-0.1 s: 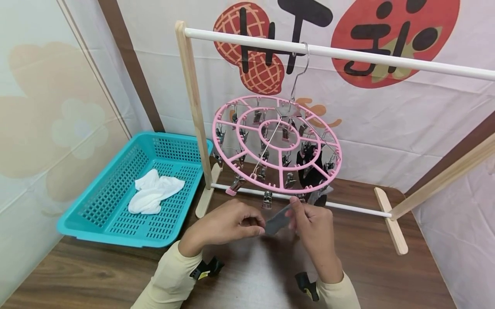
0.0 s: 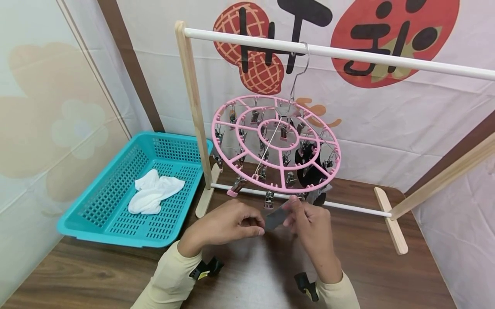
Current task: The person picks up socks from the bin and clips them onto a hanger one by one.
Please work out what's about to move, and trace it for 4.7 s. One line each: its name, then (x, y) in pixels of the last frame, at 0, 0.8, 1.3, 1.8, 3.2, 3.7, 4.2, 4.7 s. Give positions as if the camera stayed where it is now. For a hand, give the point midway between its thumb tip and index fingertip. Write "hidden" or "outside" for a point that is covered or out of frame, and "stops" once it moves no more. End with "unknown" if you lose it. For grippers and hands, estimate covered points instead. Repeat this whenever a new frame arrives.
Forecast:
gray sock: (276, 219) (283, 222) (287, 224) stops
left hand: (253, 231) (238, 222) (207, 197) (178, 172) (151, 151) (162, 150) (163, 156) (163, 160)
right hand: (277, 203) (266, 204) (275, 201) (278, 200) (272, 204) (273, 204) (275, 203) (276, 202)

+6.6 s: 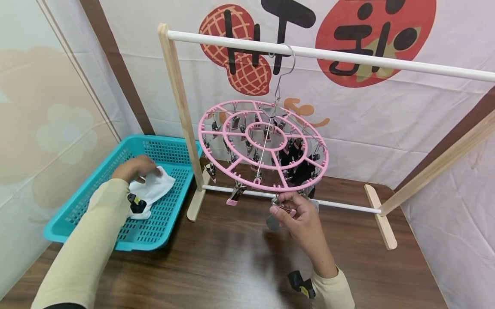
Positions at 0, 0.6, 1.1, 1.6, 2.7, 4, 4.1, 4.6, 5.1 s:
white sock: (155, 186) (155, 178) (159, 174) (164, 166) (177, 180) (190, 205) (195, 210) (211, 216) (221, 220)
left hand: (151, 170) (147, 158) (149, 152) (148, 146) (163, 158) (183, 186) (186, 192) (201, 200) (212, 205)

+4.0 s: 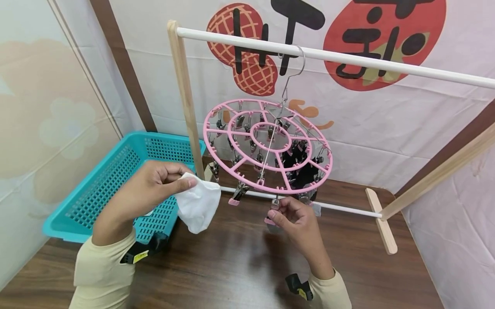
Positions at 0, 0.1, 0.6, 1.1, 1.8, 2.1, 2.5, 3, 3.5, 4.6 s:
white sock: (198, 203) (203, 208) (218, 216) (228, 220) (237, 225) (243, 224) (246, 229) (248, 229) (248, 228) (251, 234)
left hand: (188, 184) (191, 190) (205, 199) (217, 204) (232, 209) (235, 210) (240, 212) (243, 212) (242, 212) (246, 217)
right hand: (261, 212) (261, 213) (261, 211) (261, 211) (260, 210) (258, 211) (262, 207) (257, 207) (255, 206) (273, 209)

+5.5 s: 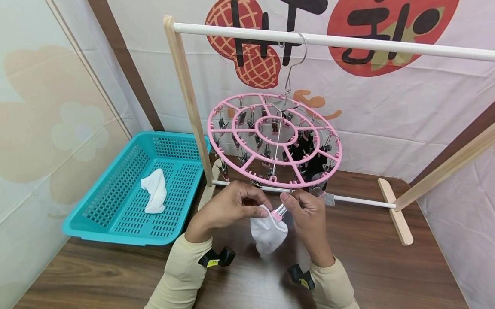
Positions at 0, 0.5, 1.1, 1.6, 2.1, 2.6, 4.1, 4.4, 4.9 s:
white sock: (268, 232) (268, 230) (266, 227) (266, 227) (271, 232) (272, 235) (276, 232) (278, 233) (284, 215)
left hand: (259, 212) (260, 208) (262, 206) (262, 207) (264, 211) (261, 217) (258, 229) (257, 231) (252, 228)

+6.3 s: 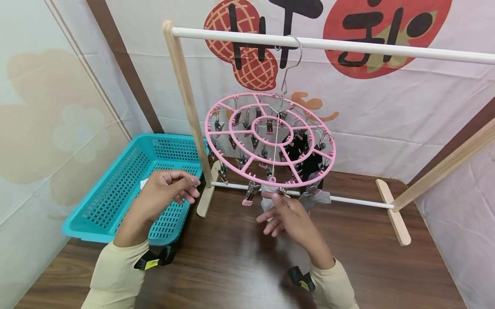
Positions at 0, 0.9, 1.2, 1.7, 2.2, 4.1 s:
white sock: (144, 184) (144, 184) (144, 184) (144, 184) (144, 184) (174, 184)
left hand: (188, 181) (161, 167) (150, 163) (140, 161) (134, 163) (153, 178)
right hand: (258, 193) (256, 186) (252, 190) (256, 198) (260, 202) (265, 201)

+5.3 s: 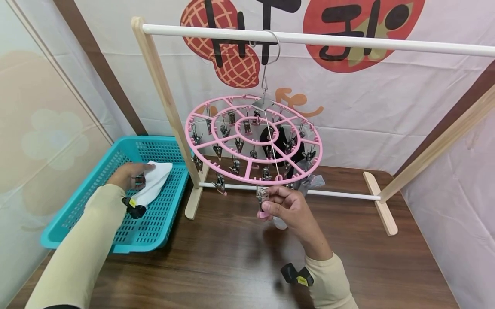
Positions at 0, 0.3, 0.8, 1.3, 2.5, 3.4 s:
white sock: (153, 182) (154, 182) (157, 182) (153, 174) (158, 169) (158, 169)
left hand: (141, 168) (144, 166) (147, 164) (143, 156) (143, 148) (141, 147)

